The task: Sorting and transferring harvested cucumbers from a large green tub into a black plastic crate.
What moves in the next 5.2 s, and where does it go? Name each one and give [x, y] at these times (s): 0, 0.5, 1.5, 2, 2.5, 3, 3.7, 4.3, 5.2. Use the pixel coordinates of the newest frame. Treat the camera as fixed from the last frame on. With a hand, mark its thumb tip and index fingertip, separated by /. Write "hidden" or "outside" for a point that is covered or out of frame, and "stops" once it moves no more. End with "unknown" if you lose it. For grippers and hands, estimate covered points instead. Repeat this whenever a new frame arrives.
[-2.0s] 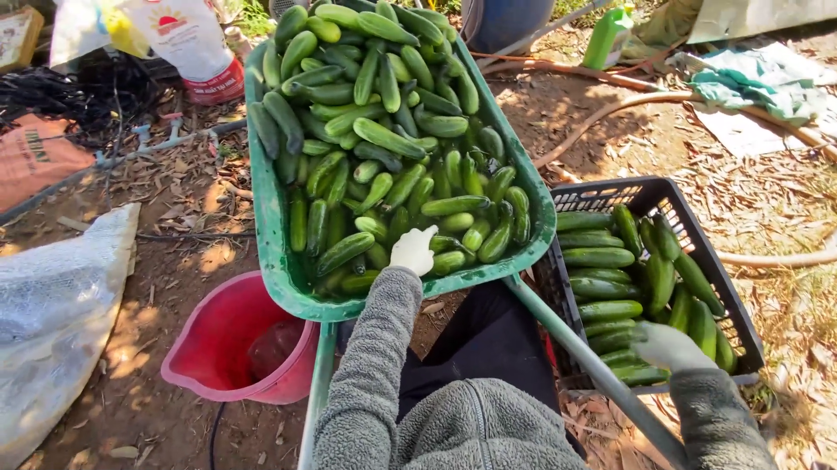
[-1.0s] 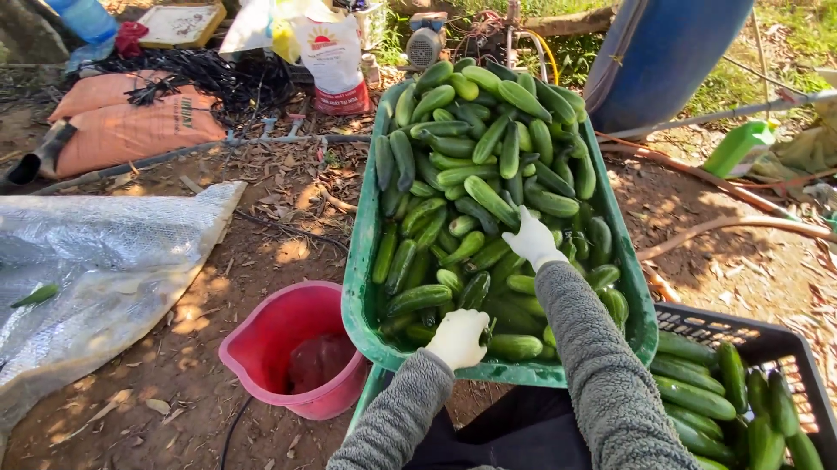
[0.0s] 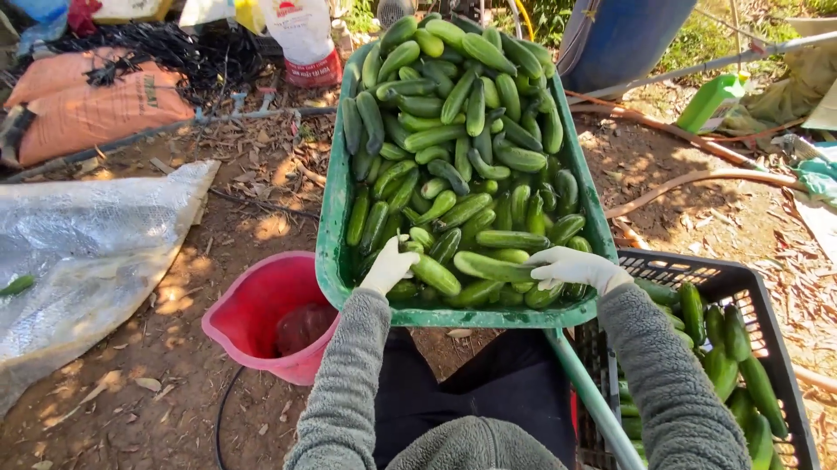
long pale green cucumber: [492, 268] [495, 267] [501, 267] [513, 258] [507, 261] [521, 243] [499, 249] [507, 257] [555, 271]
left hand: [419, 259]/[407, 238] [476, 281]/[479, 262] [483, 276]/[487, 260] [498, 276]/[496, 255] [508, 275]/[495, 257] [514, 266]/[508, 238] [475, 249]/[478, 232] [493, 277]/[487, 248] [497, 265]/[499, 252]
right hand: [529, 273]/[526, 263] [485, 278]/[494, 258] [492, 257]/[508, 262] [516, 262]/[514, 245] [500, 253]/[516, 252] [544, 237]/[547, 233] [524, 250]/[529, 246] [525, 267]/[526, 247] [554, 272]/[557, 268]

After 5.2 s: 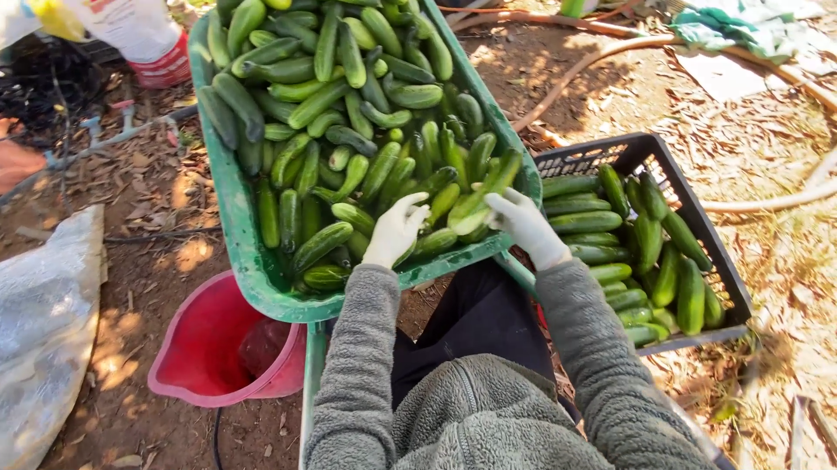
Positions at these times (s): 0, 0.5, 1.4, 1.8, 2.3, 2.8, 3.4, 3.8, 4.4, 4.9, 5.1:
long pale green cucumber: [484, 196] [658, 273] [596, 291] [593, 284] [587, 272] stops
thick green cucumber: hidden hidden hidden hidden hidden hidden [382, 189] [386, 179] [378, 186] [396, 176] [397, 188]
dark green cucumber: hidden [401, 243] [404, 241] [377, 225] [383, 228] [360, 233] [336, 239] [358, 243] [341, 223] [355, 224] [357, 229]
left hand: [427, 210]/[426, 196] [406, 262]/[391, 236] [409, 258]/[388, 237] [377, 235]/[366, 225] [384, 245]/[372, 221] [382, 256]/[387, 231] [328, 258]/[308, 229] [345, 256]/[344, 237] [331, 225]/[329, 221] [330, 213]/[326, 209] [340, 208]/[330, 199]
right hand: [485, 197]/[487, 191] [646, 266]/[663, 283] [594, 269]/[623, 300] [487, 205]/[492, 193] [419, 203]/[414, 198] [372, 198]/[359, 189] [398, 177]/[374, 177] [401, 179]/[391, 169] [388, 190]/[368, 174] [395, 144]/[411, 138] [394, 151]/[411, 153]

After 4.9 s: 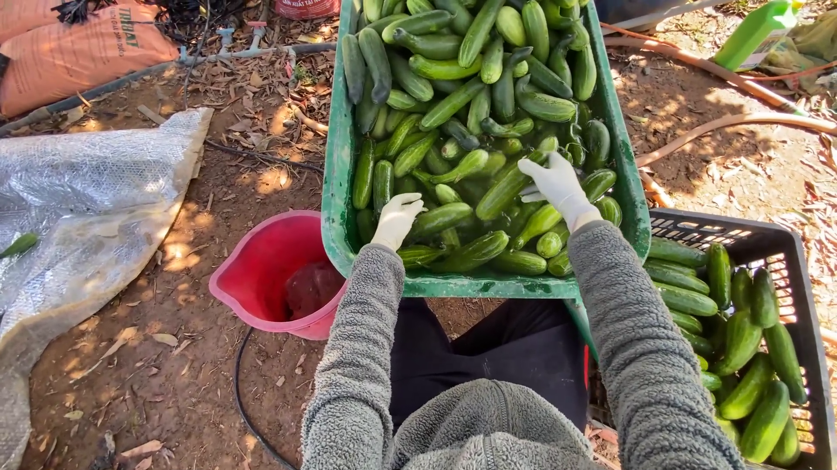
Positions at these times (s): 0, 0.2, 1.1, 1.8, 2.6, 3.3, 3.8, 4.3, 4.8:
thick green cucumber: [504, 191] [499, 202] [480, 212] [507, 198] [501, 200] [505, 210] [511, 200] [543, 213] [721, 406]
dark green cucumber: [441, 219] [445, 227] hidden hidden hidden hidden hidden hidden [443, 244]
left hand: [422, 201]/[419, 195] [438, 202]/[430, 189] [488, 223]/[471, 208] [505, 197]/[501, 185] [474, 197]/[475, 184] [494, 230]/[491, 196] [505, 224]/[492, 201] [537, 224]/[533, 202] [444, 234]/[443, 206]
right hand: [517, 159]/[533, 158] [512, 165]/[525, 172] [470, 186]/[493, 177] [528, 152]/[526, 172] [524, 180]/[526, 181] [511, 220]/[516, 199] [499, 210]/[520, 168] [525, 245]/[542, 200] [747, 444]/[724, 396]

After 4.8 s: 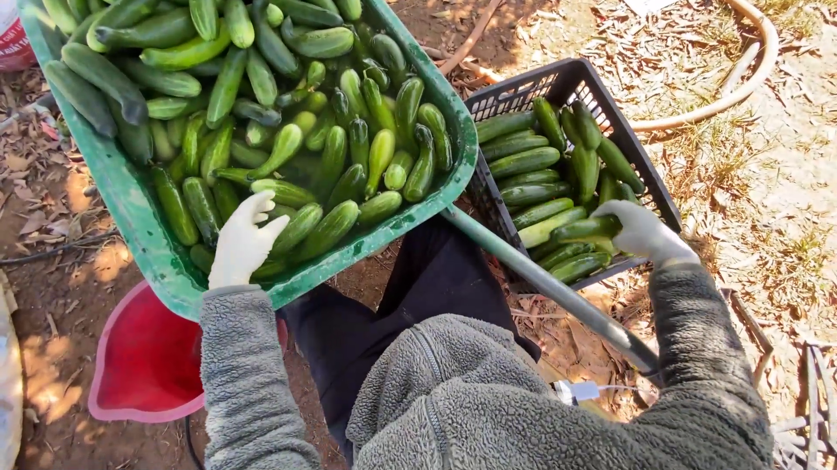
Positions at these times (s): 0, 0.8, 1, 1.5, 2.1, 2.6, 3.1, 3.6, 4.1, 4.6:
thick green cucumber: [585, 228] [557, 246] stops
dark green cucumber: [296, 230] [301, 225] [300, 218] [300, 196] [294, 195] [297, 201] [293, 193] [309, 212] [300, 205] [288, 175]
left hand: [289, 220]/[272, 194] [296, 256]/[281, 225] [299, 239]/[281, 215] [279, 192]/[288, 196] [304, 210]/[289, 197] [303, 214]/[279, 206] [300, 206]/[288, 197] [299, 208]/[296, 202] [300, 216]/[291, 203] [286, 191]/[305, 198]
right hand: [616, 245]/[588, 218] [586, 241]/[561, 227] [535, 210]/[528, 183] [354, 188]/[337, 169] [313, 197]/[297, 174] [317, 210]/[308, 184] [285, 185]/[291, 172] [292, 202]/[302, 186] [288, 178]/[303, 173] [271, 177]/[285, 161]

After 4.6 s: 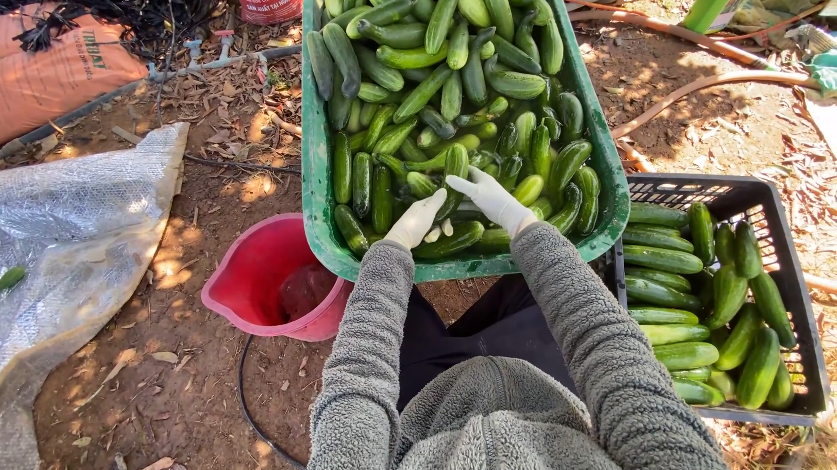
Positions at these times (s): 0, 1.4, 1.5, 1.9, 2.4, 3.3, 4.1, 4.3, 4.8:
dark green cucumber: [452, 180] [455, 208] [455, 210] [445, 215] [444, 214] [442, 215] [558, 182] [702, 222] [811, 354]
left hand: [444, 192]/[453, 204] [452, 232]/[450, 198] [452, 236]/[451, 200] [457, 229]/[444, 210] [438, 206]/[438, 201] [432, 236]/[436, 206] [521, 209]/[529, 155] [489, 214]/[496, 175] [448, 258]/[451, 227]
right hand: [443, 177]/[454, 167] [448, 193]/[475, 176] [440, 198]/[474, 171] [446, 194]/[466, 195] [440, 194]/[465, 200] [463, 189]/[466, 203] [555, 212]/[558, 177] [675, 229]/[692, 212] [793, 343]/[810, 350]

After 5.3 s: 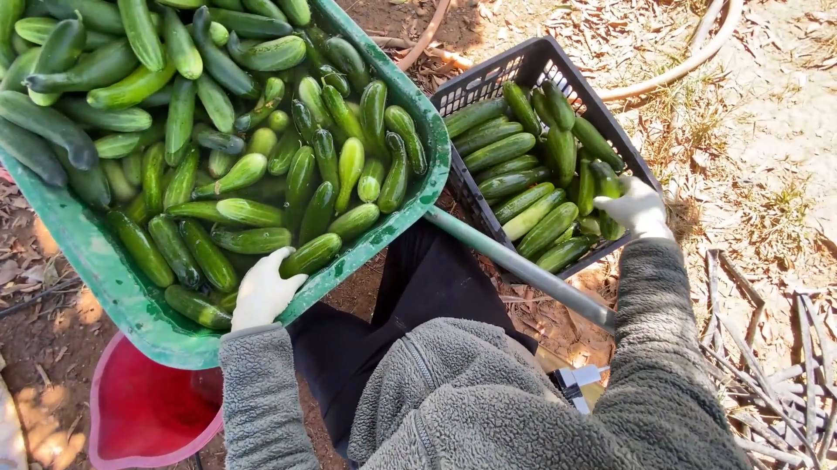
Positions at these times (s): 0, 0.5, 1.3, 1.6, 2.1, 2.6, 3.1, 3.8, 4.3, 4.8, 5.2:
dark green cucumber: [607, 196] [611, 175] [575, 216] stops
yellowish-green tapered cucumber: [349, 172] [349, 172] [349, 172] [351, 157] [320, 163] [289, 219] [307, 228] [310, 220] [304, 223] stops
left hand: [304, 275]/[292, 248] [308, 274]/[299, 246] [228, 280]/[222, 255] [217, 285]/[204, 265] [282, 231]/[270, 207] [284, 215]/[276, 197] [311, 245]/[297, 217] [302, 241]/[294, 206] [305, 228]/[290, 206] [317, 234]/[297, 210] [318, 235]/[292, 209]
right hand: [595, 200]/[619, 178] [587, 211]/[605, 193] [377, 174]/[374, 170] [346, 193]/[339, 191] [320, 154]/[328, 136] [322, 196]/[325, 187] [328, 217]/[324, 201] [336, 205]/[328, 192] [325, 198]/[334, 193] [316, 216]/[327, 209] [318, 205]/[335, 212]

